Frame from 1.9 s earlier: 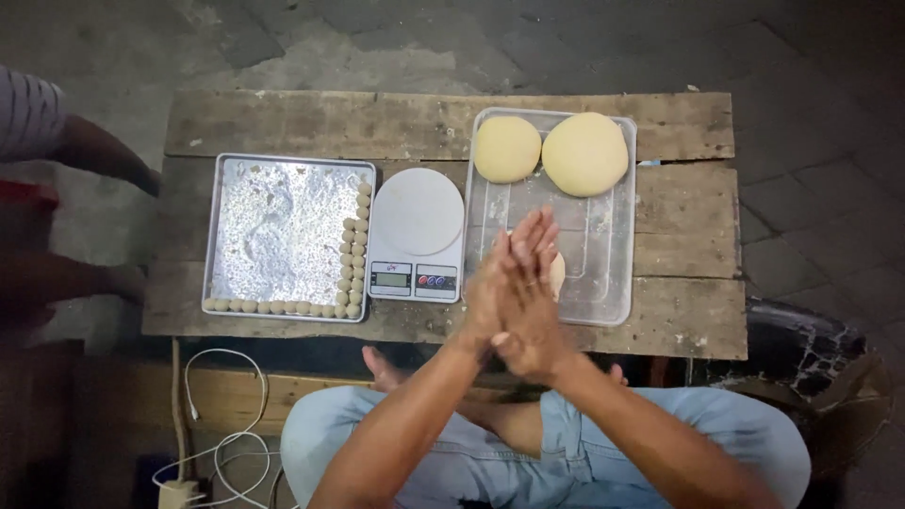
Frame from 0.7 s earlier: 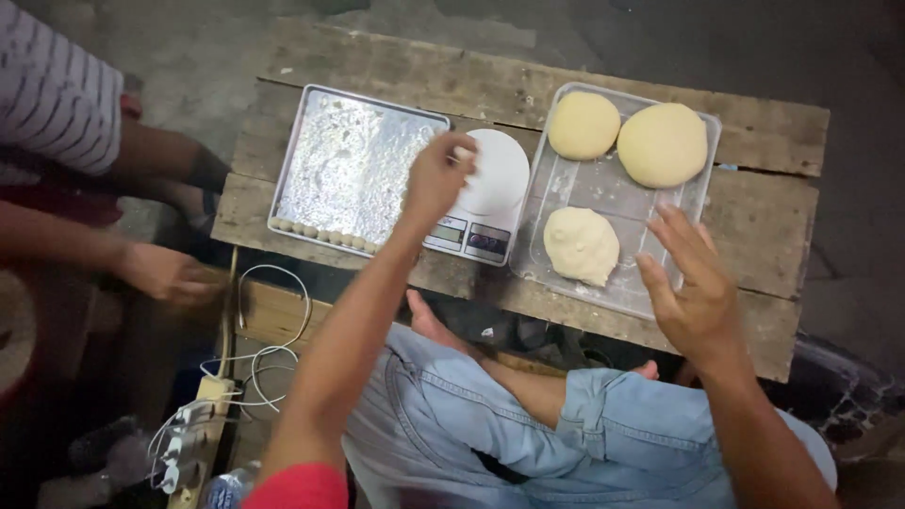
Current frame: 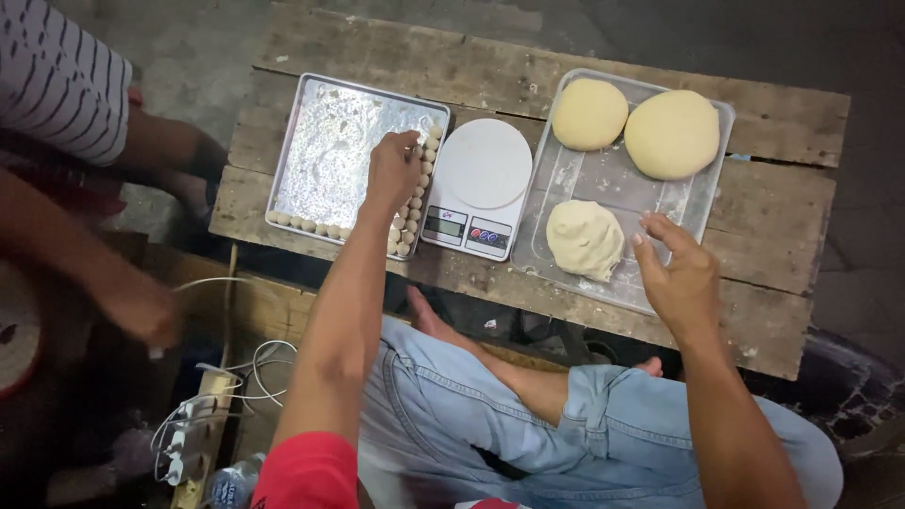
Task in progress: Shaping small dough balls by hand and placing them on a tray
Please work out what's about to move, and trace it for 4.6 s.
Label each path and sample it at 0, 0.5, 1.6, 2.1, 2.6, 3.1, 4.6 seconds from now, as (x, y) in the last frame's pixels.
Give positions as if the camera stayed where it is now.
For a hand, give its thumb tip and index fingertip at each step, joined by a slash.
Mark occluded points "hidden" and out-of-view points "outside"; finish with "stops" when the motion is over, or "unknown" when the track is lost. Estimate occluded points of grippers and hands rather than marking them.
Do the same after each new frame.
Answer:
left hand: (414, 152)/(416, 137) (438, 129)/(435, 120) (511, 309)/(501, 305) (497, 282)/(493, 285) (493, 269)/(493, 270) (491, 258)/(490, 260) (326, 202)/(319, 226)
right hand: (639, 239)/(644, 223) (635, 258)/(642, 240) (607, 285)/(644, 241) (653, 274)/(700, 234) (671, 265)/(707, 243) (675, 267)/(706, 243) (700, 276)/(705, 243)

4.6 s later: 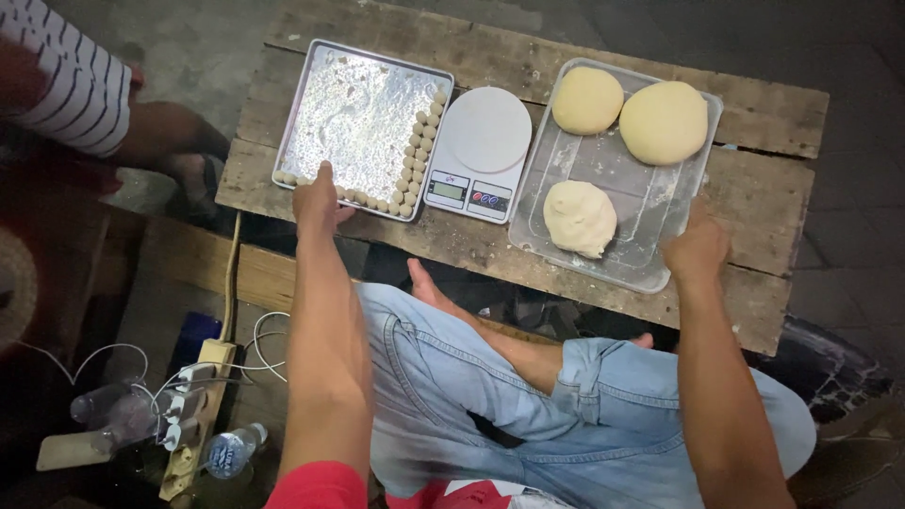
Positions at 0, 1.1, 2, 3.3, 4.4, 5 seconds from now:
small dough ball: hidden hidden (605, 249) (588, 196) (488, 143) (577, 186)
left hand: (327, 162)/(318, 188) (563, 249)/(590, 199) (586, 247)/(604, 214) (582, 209)/(586, 188) (455, 132)/(451, 113) (565, 194)/(567, 183)
right hand: (680, 236)/(686, 207) (589, 268)/(609, 247) (602, 255)/(609, 240) (595, 237)/(637, 176) (623, 225)/(625, 214) (599, 212)/(615, 191)

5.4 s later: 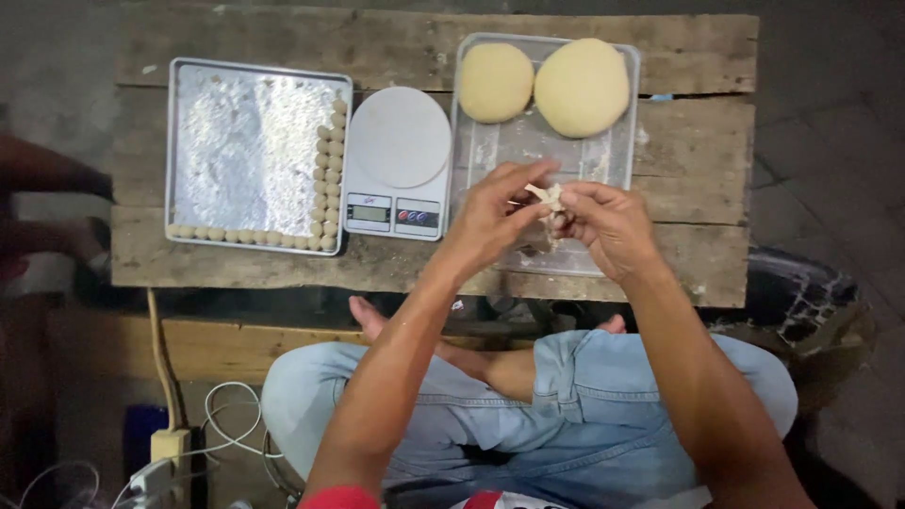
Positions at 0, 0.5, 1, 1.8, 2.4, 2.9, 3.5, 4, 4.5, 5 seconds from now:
left hand: (550, 209)/(549, 166) (547, 198)/(536, 189) (538, 186)/(542, 198) (536, 196)/(543, 202) (536, 196)/(531, 187) (545, 197)/(545, 198) (537, 198)/(537, 189) (540, 182)/(548, 206) (543, 199)/(541, 187) (536, 185)/(540, 210)
right hand: (567, 198)/(565, 190) (560, 204)/(566, 189) (554, 202)/(564, 187) (550, 212)/(560, 185) (548, 210)/(558, 191) (547, 210)/(554, 196) (555, 208)/(559, 192) (548, 211)/(566, 199) (558, 204)/(565, 188) (545, 210)/(559, 195)

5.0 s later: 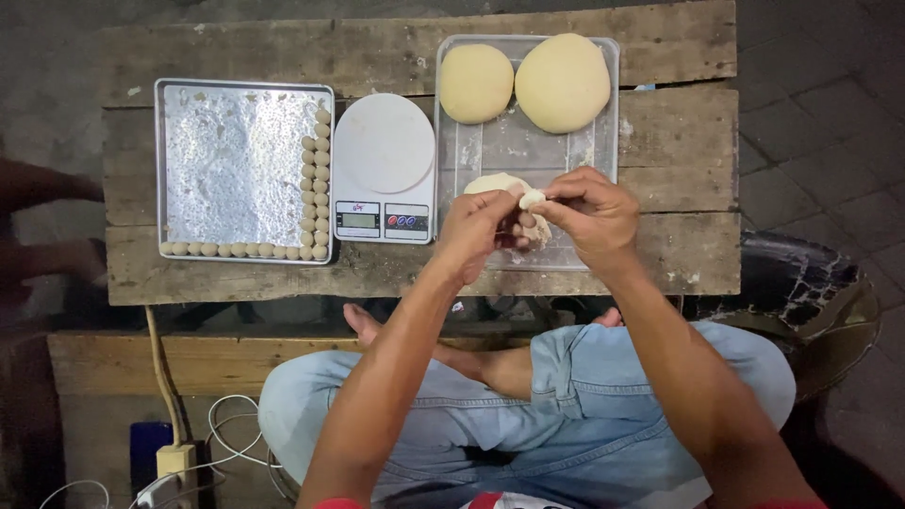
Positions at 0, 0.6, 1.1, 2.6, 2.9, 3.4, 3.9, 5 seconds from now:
left hand: (521, 184)/(527, 209) (529, 198)/(525, 185) (527, 194)/(526, 203) (533, 231)/(552, 188) (539, 205)/(572, 208) (523, 190)/(559, 174) (512, 182)/(549, 187) (550, 245)/(558, 246)
right hand: (532, 209)/(544, 193) (542, 204)/(549, 191) (526, 211)/(534, 203) (522, 286)/(522, 183) (545, 248)/(556, 158) (520, 275)/(527, 199) (494, 305)/(490, 221) (534, 244)/(540, 164)

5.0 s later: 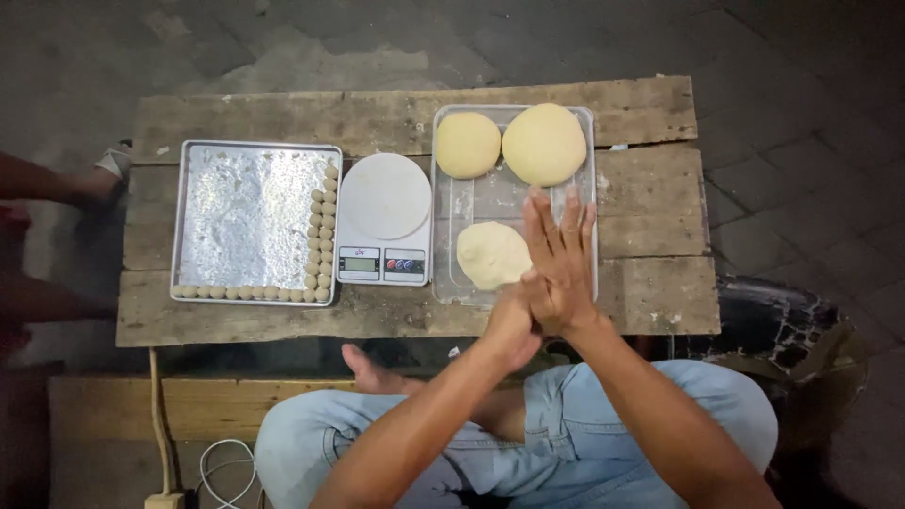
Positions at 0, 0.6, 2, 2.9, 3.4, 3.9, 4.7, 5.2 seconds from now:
small dough ball: hidden (342, 197) (318, 187) stops
small dough piece: hidden hidden hidden (528, 278) (507, 247) (497, 231) (490, 239) (408, 211)
left hand: (535, 286)/(542, 286) (356, 196)/(353, 184) (492, 275)/(495, 236) (514, 280)/(527, 249) (527, 264)/(505, 228) (489, 237)/(484, 226) (501, 245)/(489, 226) (415, 220)/(411, 201)
right hand: (515, 282)/(517, 212) (510, 241)/(523, 195) (526, 289)/(544, 259) (530, 282)/(534, 267) (566, 229)/(536, 219) (550, 239)/(538, 214) (547, 245)/(535, 215) (524, 296)/(543, 272)

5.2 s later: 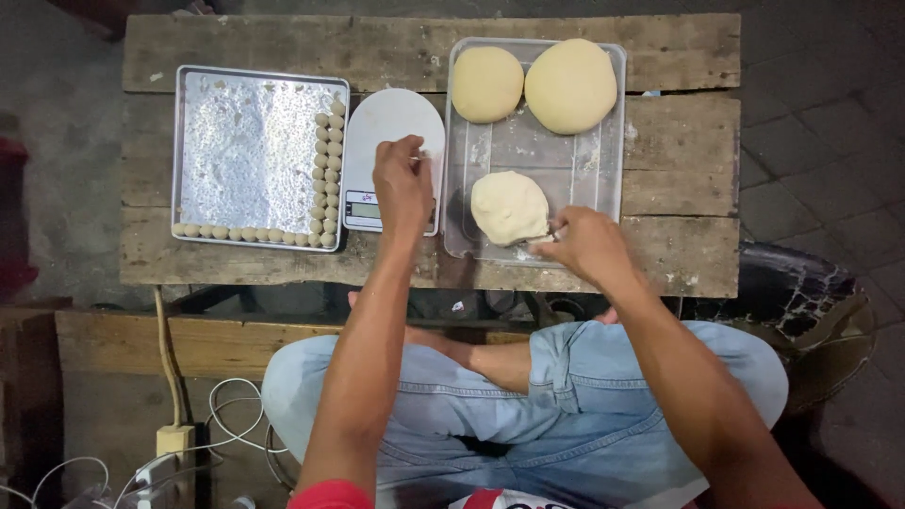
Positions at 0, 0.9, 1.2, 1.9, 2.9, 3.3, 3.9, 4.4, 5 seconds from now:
small dough piece: (419, 153) (425, 147) (425, 147) hidden (547, 190) (552, 199) stops
tiny pinch of dough: hidden (550, 227) (554, 198) hidden hidden hidden hidden hidden hidden
left hand: (426, 163)/(422, 141) (535, 222)/(539, 227) (526, 230)/(534, 216) (459, 159)/(455, 142) (537, 196)/(532, 190) (541, 197)/(539, 195) (551, 199)/(543, 181) (538, 189)/(537, 189) (557, 204)/(549, 186)
right hand: (537, 251)/(557, 227) (551, 237)/(555, 226) (566, 200)/(565, 194) (573, 182)/(550, 182) (555, 200)/(559, 186) (555, 211)/(566, 191) (568, 198)/(566, 190) (560, 208)/(562, 194) (562, 203)/(565, 191)

